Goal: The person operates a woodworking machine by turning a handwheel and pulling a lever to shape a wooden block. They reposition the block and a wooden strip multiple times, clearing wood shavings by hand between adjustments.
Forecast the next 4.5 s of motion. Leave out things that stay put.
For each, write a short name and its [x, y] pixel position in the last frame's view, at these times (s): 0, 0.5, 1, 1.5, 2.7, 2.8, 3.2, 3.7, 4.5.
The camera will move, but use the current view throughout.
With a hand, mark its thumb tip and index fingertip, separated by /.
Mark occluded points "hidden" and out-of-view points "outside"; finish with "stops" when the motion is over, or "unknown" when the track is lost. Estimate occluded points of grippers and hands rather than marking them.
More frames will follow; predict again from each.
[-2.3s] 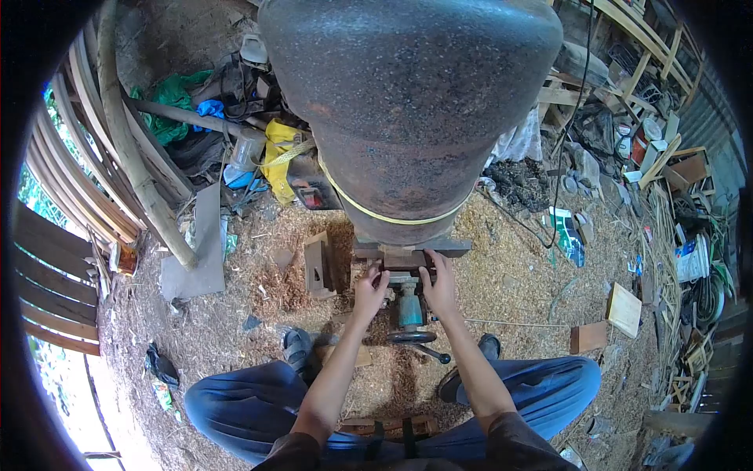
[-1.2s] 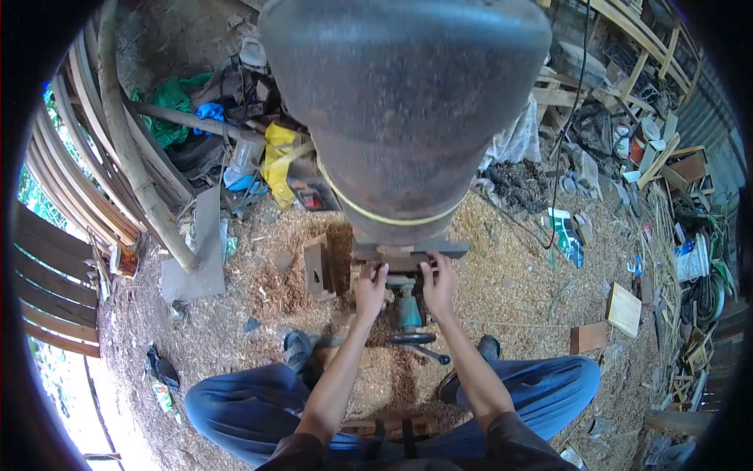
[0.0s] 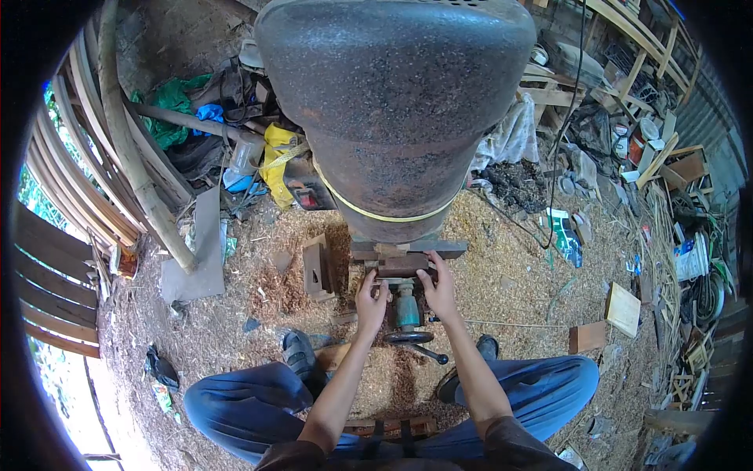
left hand: [386, 282]/[373, 271] [388, 282]/[372, 267] [376, 283]/[371, 268] [374, 284]/[370, 270] [365, 260]/[372, 248] [365, 261]/[372, 248] [369, 261]/[373, 251] [375, 267]/[375, 257] [381, 274]/[379, 261]
right hand: [420, 271]/[429, 252] [421, 274]/[431, 249] [429, 268]/[434, 247] [426, 270]/[428, 250] [437, 259]/[427, 242] [436, 257]/[427, 241] [431, 253]/[425, 241] [429, 255]/[426, 240] [429, 274]/[427, 254]

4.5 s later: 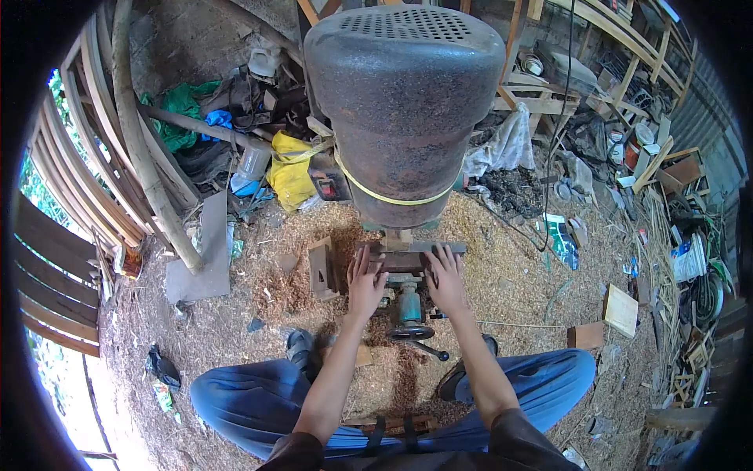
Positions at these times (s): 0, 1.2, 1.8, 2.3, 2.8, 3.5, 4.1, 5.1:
short silver metal bar: [404, 278] [404, 278] [404, 278] [404, 278] [404, 278] [412, 276] [458, 270] [487, 336]
left hand: [385, 271]/[383, 259] [393, 338]/[394, 321] [388, 339]/[387, 327] [396, 337]/[395, 322] [404, 335]/[404, 322] [402, 281]/[398, 264] [407, 278]/[401, 263] [379, 321]/[373, 304]
right hand: [430, 270]/[428, 252] [397, 334]/[401, 323] [402, 337]/[404, 324] [413, 337]/[412, 325] [415, 343]/[420, 324] [441, 282]/[431, 266] [490, 275]/[482, 263] [425, 325]/[449, 326]

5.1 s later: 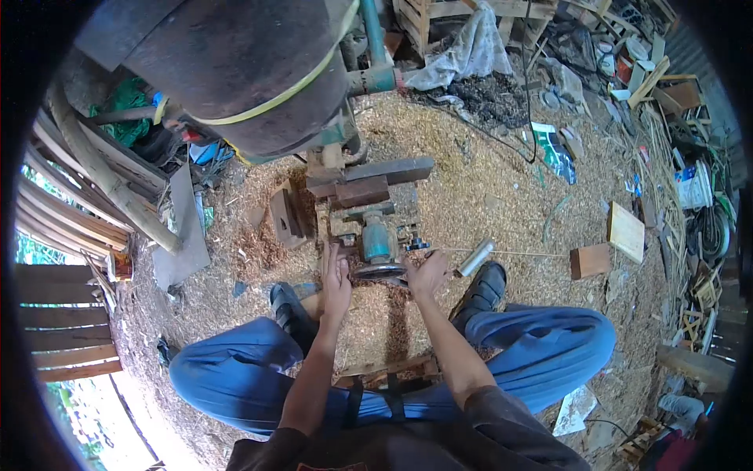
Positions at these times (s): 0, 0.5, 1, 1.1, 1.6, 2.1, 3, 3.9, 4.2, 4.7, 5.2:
thin pale wooden strip: [325, 262] [325, 262] [325, 262] [325, 262] [333, 264] [342, 266] [315, 273] [420, 183] [425, 180] [418, 180] [388, 179]
left hand: [346, 263]/[338, 244] [357, 280]/[346, 256] [352, 283]/[340, 259] [350, 283]/[337, 261] [330, 271]/[326, 258] [338, 284]/[335, 267] [289, 283]/[291, 274] [365, 209]/[335, 188] [385, 196]/[339, 183] stops
right hand: [403, 258]/[431, 257] [398, 267]/[419, 258] [404, 266]/[417, 267] [410, 270]/[418, 265] [416, 280]/[421, 274] [427, 275]/[428, 270] [431, 258]/[433, 252] [451, 192]/[452, 188] [460, 188]/[459, 182] [452, 182]/[448, 177] [426, 180]/[421, 174]

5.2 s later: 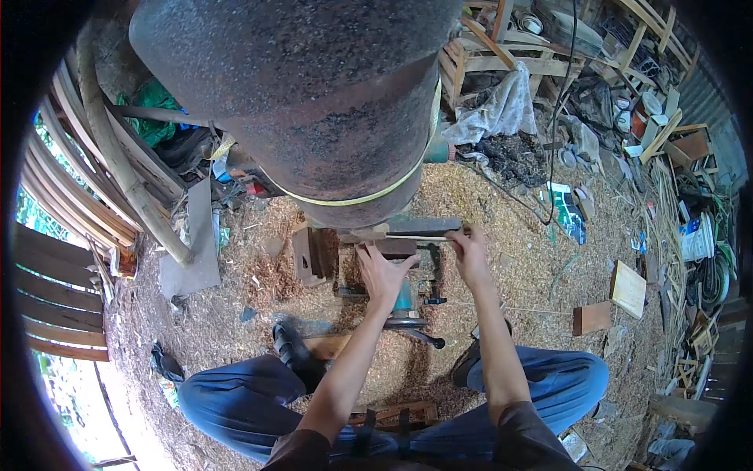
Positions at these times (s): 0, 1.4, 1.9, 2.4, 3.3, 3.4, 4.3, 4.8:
thin pale wooden strip: [419, 238] [403, 241] [402, 245] [402, 245] [397, 246] [397, 246] hidden hidden
teal feed lever with black grip: hidden hidden hidden hidden hidden hidden outside [495, 41]
left hand: [413, 256]/[369, 237] [356, 241]/[329, 230] [356, 240]/[336, 228] [362, 245]/[334, 230] [368, 257]/[362, 250] [354, 258]/[343, 244] [342, 256]/[300, 217] [300, 261]/[269, 212]
right hand: [452, 241]/[448, 235] [449, 234]/[465, 215] [449, 235]/[461, 221] [444, 238]/[459, 222] [419, 252]/[431, 239] [435, 241]/[449, 228] [445, 45]/[436, 35] unknown

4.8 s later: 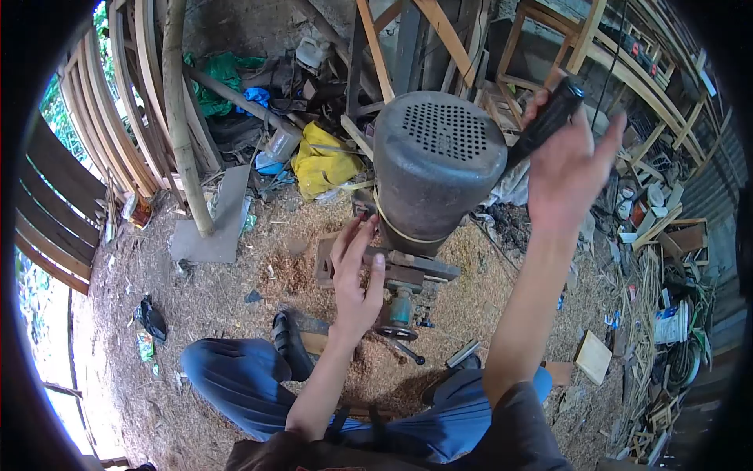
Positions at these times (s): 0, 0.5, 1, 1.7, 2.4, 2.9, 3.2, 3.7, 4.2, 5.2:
teal feed lever with black grip: [524, 144] [483, 307] [457, 320] [511, 132] [487, 152] stops
left hand: [379, 256]/[372, 222] [374, 289]/[375, 265] [374, 303]/[375, 286] [380, 280]/[377, 266] [385, 281]/[379, 267] [386, 276]/[382, 266] [387, 277]/[382, 276] [386, 276]/[382, 270] [386, 277]/[382, 268] [456, 325]/[461, 318]
right hand: [612, 121]/[554, 89] [534, 362]/[492, 347] [465, 404]/[441, 388] [509, 143]/[523, 118] [413, 285]/[423, 268] [412, 280]/[419, 266] [413, 281]/[419, 266] [413, 279]/[419, 264] [413, 281]/[420, 265] [453, 339]/[457, 329]

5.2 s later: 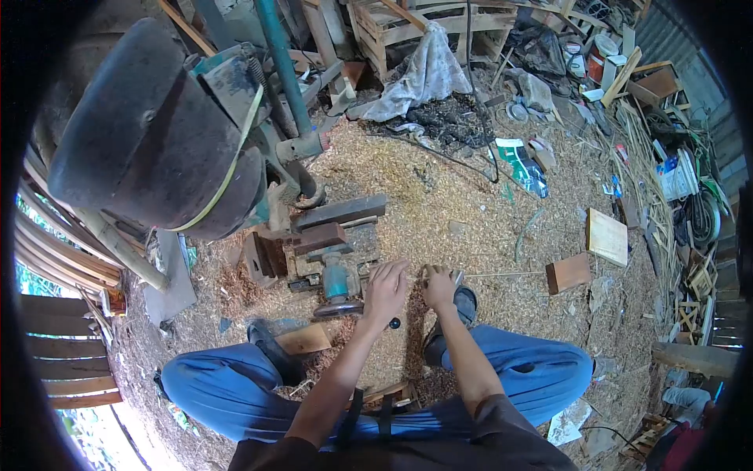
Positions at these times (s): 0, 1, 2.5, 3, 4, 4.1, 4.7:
flat light-brown wooden board: hidden [442, 290] [411, 238] [316, 285] [335, 243] [326, 237] [318, 227]
left hand: [404, 274]/[407, 263] [410, 272]/[412, 265] [391, 251]/[366, 223] [312, 296]/[296, 264] [301, 264]/[290, 248] [305, 259]/[292, 243] [302, 243]/[293, 234]
right hand: [425, 283]/[426, 268] [451, 263]/[446, 247] [435, 233]/[438, 213] [362, 279]/[351, 264] [387, 244]/[383, 224] [379, 237]/[375, 217] [372, 226]/[367, 204]

